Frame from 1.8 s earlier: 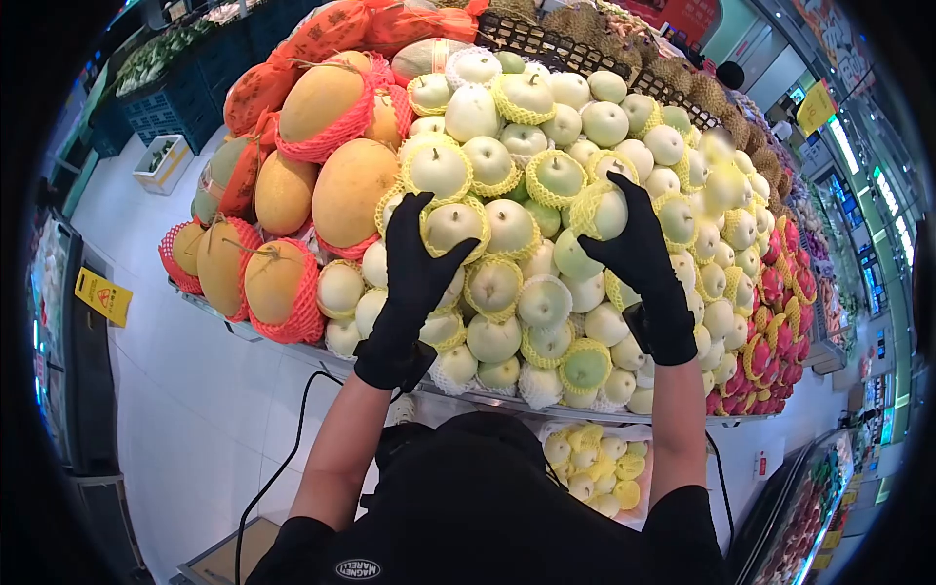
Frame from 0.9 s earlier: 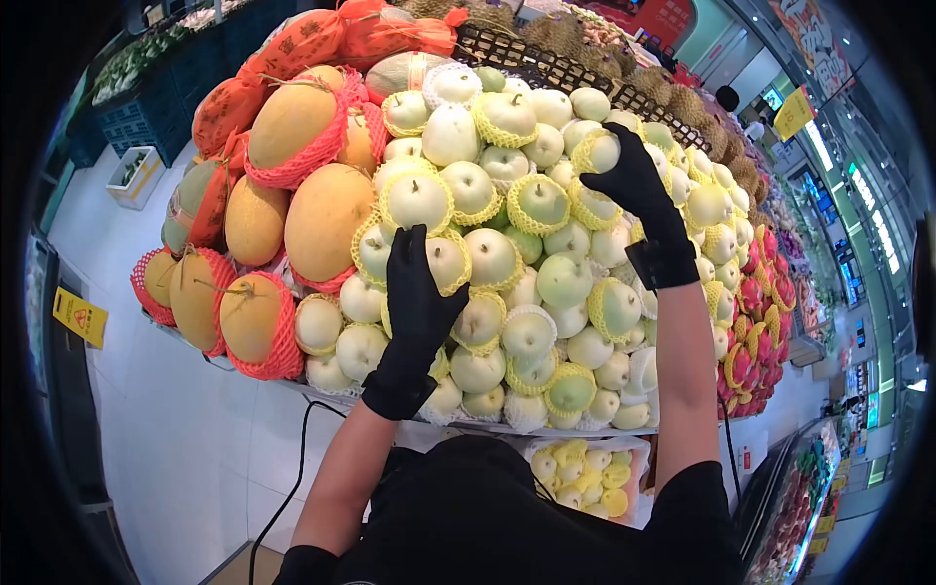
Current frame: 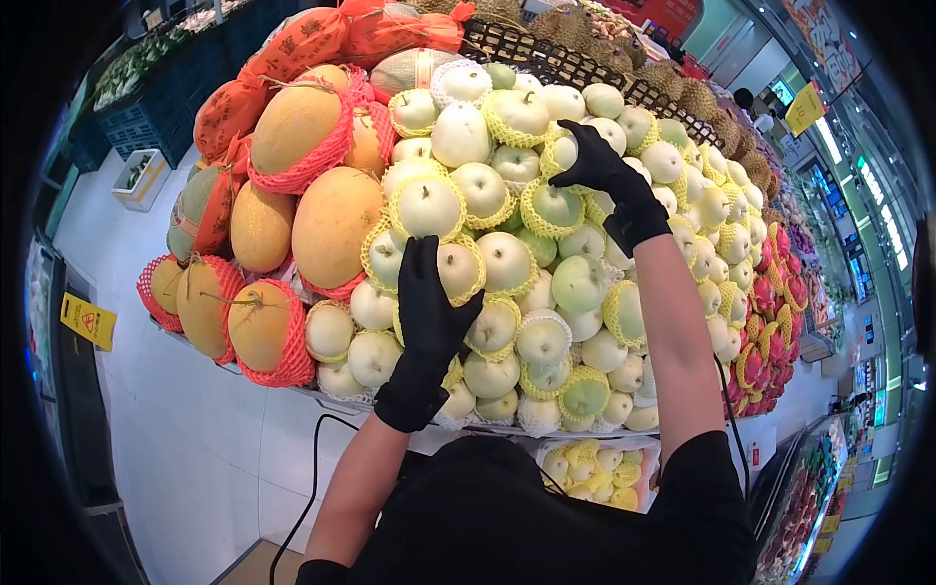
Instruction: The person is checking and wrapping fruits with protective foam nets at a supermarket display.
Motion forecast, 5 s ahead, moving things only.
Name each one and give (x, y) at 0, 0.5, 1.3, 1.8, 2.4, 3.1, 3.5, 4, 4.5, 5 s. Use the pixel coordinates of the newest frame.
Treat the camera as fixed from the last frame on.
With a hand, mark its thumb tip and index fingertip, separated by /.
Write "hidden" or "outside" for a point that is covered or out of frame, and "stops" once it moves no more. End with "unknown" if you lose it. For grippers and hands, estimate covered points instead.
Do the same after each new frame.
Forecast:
left hand: (479, 292)/(437, 236) (479, 292)/(434, 239) (477, 295)/(430, 244) (408, 276)/(408, 275) (373, 344)/(366, 367) (495, 414)/(497, 418) (547, 457)/(549, 452) (570, 487)/(564, 488) (564, 493)/(553, 500) (556, 493)/(543, 505)
right hand: (554, 183)/(562, 124) (563, 180)/(577, 121) (610, 202)/(615, 181) (618, 317)/(623, 325) (571, 420)/(559, 435) (571, 502)/(569, 498) (570, 522)/(570, 518) (569, 526)/(566, 524) (568, 529)/(568, 528) (588, 521)/(588, 518)

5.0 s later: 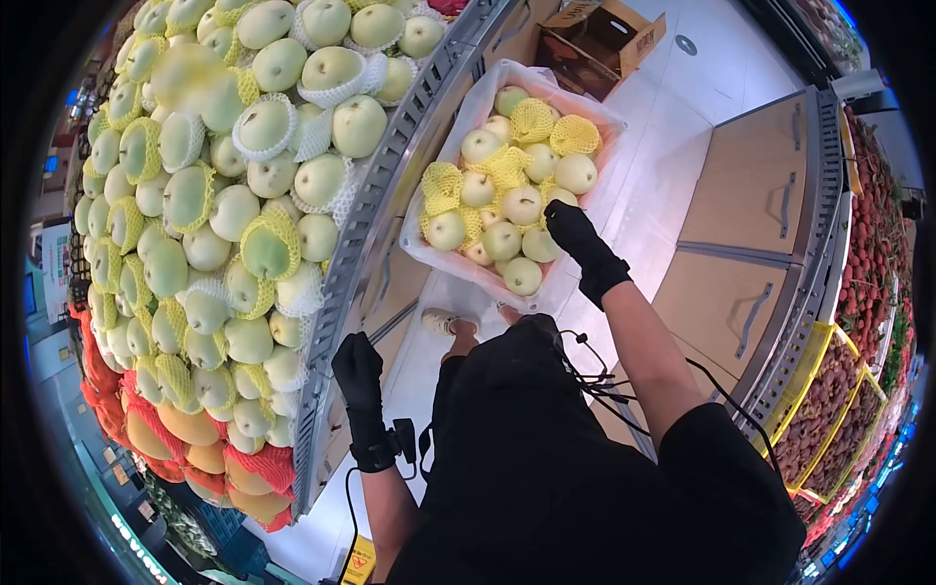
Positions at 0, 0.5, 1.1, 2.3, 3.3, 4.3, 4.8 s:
empty yellow foam net: (442, 186) (442, 186) (444, 198) (389, 246) (403, 252) (423, 260) (382, 279)
left hand: (359, 335)/(368, 358) (325, 345)/(343, 352) (321, 342)/(336, 345) (360, 286)/(352, 275) (379, 289)/(354, 262) (397, 289)/(383, 264) (368, 311)/(352, 293)
right hand: (550, 218)/(546, 214) (454, 224)/(446, 213) (445, 204)/(448, 194) (424, 258)/(411, 242) (438, 256)/(421, 235) (476, 241)/(468, 235) (539, 221)/(541, 219)

